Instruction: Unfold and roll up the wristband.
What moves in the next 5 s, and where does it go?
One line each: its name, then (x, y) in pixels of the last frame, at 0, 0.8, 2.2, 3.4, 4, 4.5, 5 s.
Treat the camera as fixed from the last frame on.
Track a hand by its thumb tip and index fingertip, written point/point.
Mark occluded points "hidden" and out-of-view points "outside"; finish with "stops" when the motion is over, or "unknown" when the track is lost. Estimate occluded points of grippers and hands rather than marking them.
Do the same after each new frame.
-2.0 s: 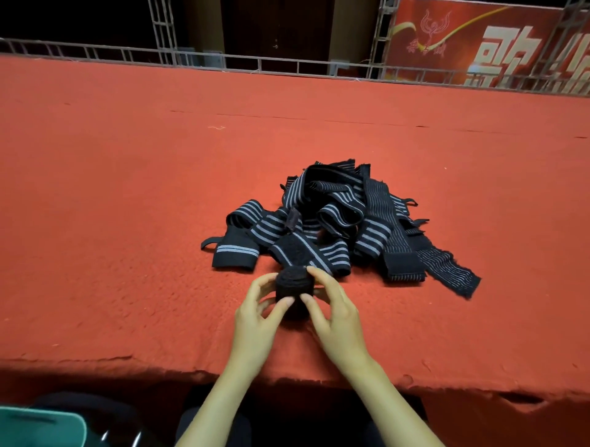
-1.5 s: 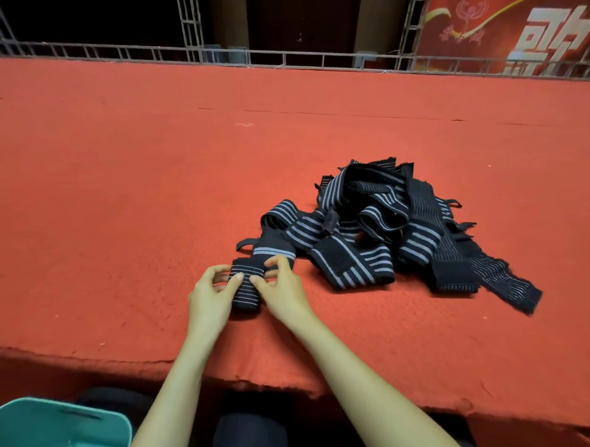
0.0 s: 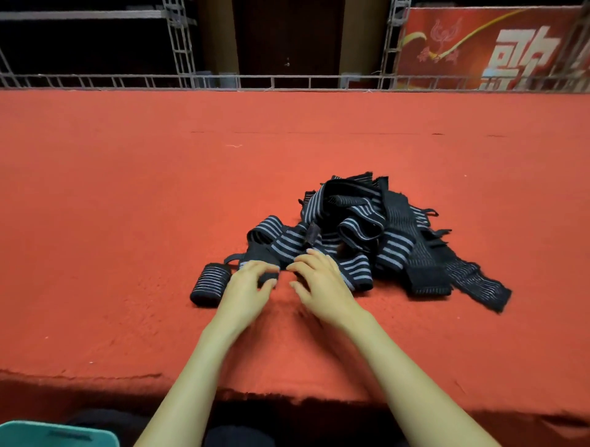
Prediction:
black pinstriped wristband: (406, 226) (406, 226) (426, 296) (347, 292) (366, 302) (335, 297) (328, 303)
black pinstriped wristband: hidden hidden (535, 314) (504, 258) (482, 287) stops
left hand: (273, 280)/(279, 268) (398, 269)/(400, 242) (419, 301)/(418, 304) (298, 275)/(300, 272) (366, 296)/(362, 276) (304, 281)/(311, 279) (302, 282)/(308, 279)
right hand: (292, 281)/(289, 266) (419, 259)/(433, 249) (449, 305)/(437, 303) (503, 259)/(500, 256) (401, 300)/(399, 287) (398, 305)/(398, 289) (348, 283)/(352, 282)

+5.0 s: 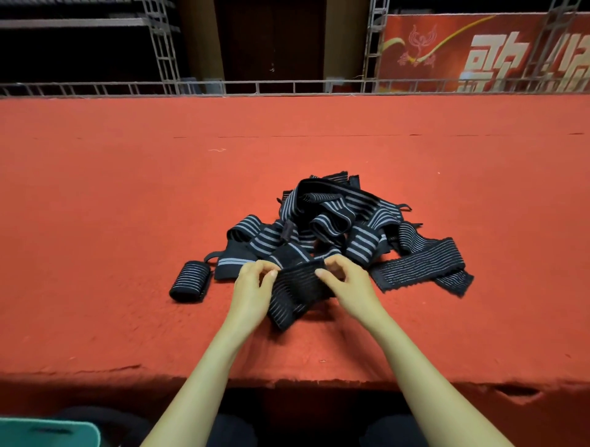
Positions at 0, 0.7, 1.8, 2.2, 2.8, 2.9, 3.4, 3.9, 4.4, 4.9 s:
black pinstriped wristband: (299, 290) (300, 290) (319, 294) (314, 313) (305, 324) (308, 323) (324, 325) (340, 329) stops
left hand: (274, 273)/(280, 270) (291, 261)/(302, 260) (240, 273)/(250, 271) (226, 303)/(228, 299) (241, 314)/(235, 300) (241, 313)/(237, 302) (233, 311)/(227, 303) (291, 316)/(288, 305) (353, 294)/(350, 283) (354, 284)/(350, 259)
right hand: (317, 272)/(320, 270) (308, 275)/(307, 248) (410, 279)/(392, 263) (409, 285)/(385, 280) (355, 317)/(364, 302) (367, 310)/(368, 299) (416, 307)/(414, 294) (371, 314)/(372, 308) (390, 299)/(389, 284) (394, 281)/(391, 273)

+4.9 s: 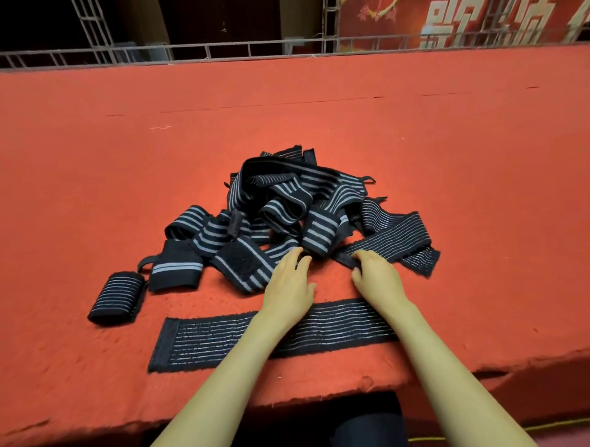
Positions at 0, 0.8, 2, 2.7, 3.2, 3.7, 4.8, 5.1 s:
black pinstriped wristband: (387, 241) (341, 277) (273, 285) (288, 316) (286, 324) (283, 328) (300, 329) (303, 329)
left hand: (314, 278)/(308, 249) (341, 285)/(339, 266) (166, 301)/(165, 294) (158, 320)/(161, 312) (162, 328)/(162, 321) (162, 331)/(163, 322) (159, 334)/(162, 341) (182, 343)/(177, 341)
right hand: (358, 267)/(355, 258) (344, 274)/(346, 260) (373, 271)/(367, 266) (379, 278)/(383, 270) (391, 289)/(392, 286) (270, 335)/(283, 320) (205, 364)/(211, 323) (204, 365)/(210, 322)

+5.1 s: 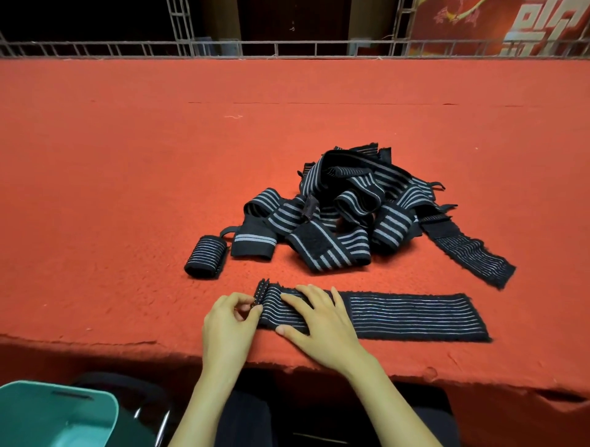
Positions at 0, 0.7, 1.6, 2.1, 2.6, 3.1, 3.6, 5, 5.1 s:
black pinstriped wristband: hidden (262, 296) (271, 296) (284, 296) (295, 298) (312, 301) (309, 300) (293, 311) (295, 311)
black pinstriped wristband: (365, 315) (387, 315) (381, 315) (387, 316) (393, 316) (410, 317) (414, 316) (394, 318) (403, 319)
left hand: (260, 304)/(258, 301) (265, 305)/(268, 293) (271, 305)/(265, 301) (278, 310)/(285, 300) (293, 306)/(288, 300) (306, 313)/(313, 304) (313, 307)/(303, 297) (297, 323)/(291, 305) (299, 321)/(294, 303)
right hand: (280, 326)/(282, 292) (307, 327)/(313, 293) (300, 327)/(296, 300) (311, 331)/(306, 300) (317, 332)/(313, 300) (334, 334)/(334, 303) (342, 331)/(343, 304) (319, 339)/(328, 310) (327, 337)/(337, 311)

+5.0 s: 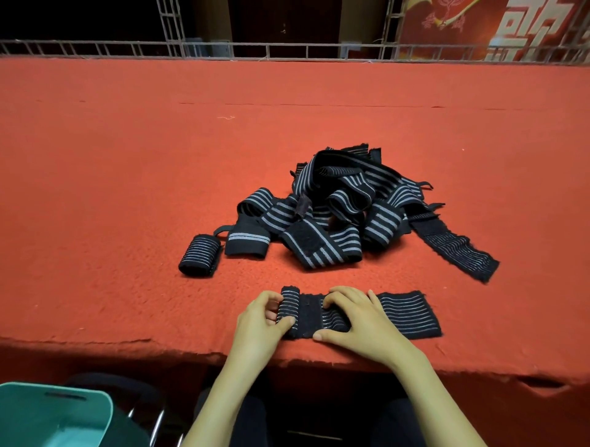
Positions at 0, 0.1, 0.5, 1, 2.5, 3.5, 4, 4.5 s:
black pinstriped wristband: (289, 304) (290, 305) (314, 308) (322, 306) (295, 309) (337, 303) (338, 305) (306, 298)
black pinstriped wristband: (385, 312) (393, 312) (357, 315) (359, 317) (321, 313) (369, 317) (369, 315) (332, 309)
left hand: (292, 319)/(286, 301) (294, 317)/(289, 299) (328, 315)/(325, 304) (329, 316)/(317, 297) (290, 316)/(304, 299) (363, 319)/(356, 308) (349, 313)/(334, 293) (312, 305)/(302, 287)
right hand: (314, 333)/(322, 305) (321, 331)/(331, 306) (340, 330)/(344, 306) (342, 335)/(345, 304) (321, 335)/(322, 307) (351, 332)/(355, 309) (377, 310)/(385, 287) (339, 305)/(338, 299)

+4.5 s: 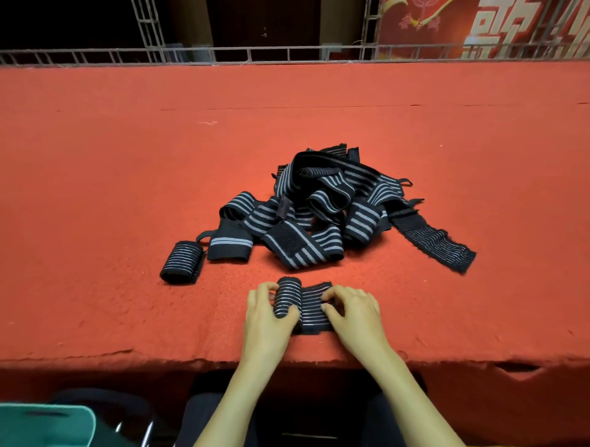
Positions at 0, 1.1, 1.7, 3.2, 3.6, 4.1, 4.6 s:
black pinstriped wristband: (289, 299) (303, 285) (299, 286) (146, 259) (160, 256) (156, 253) (155, 255)
left hand: (295, 305)/(284, 287) (298, 302)/(298, 263) (296, 291)/(295, 267) (144, 266)/(133, 257) (158, 259)/(149, 258) (154, 267)/(160, 255) (281, 247)/(285, 234)
right hand: (323, 303)/(321, 298) (316, 299)/(310, 258) (302, 296)/(301, 259) (175, 270)/(182, 248) (177, 271)/(184, 252) (192, 263)/(183, 254) (314, 246)/(310, 234)

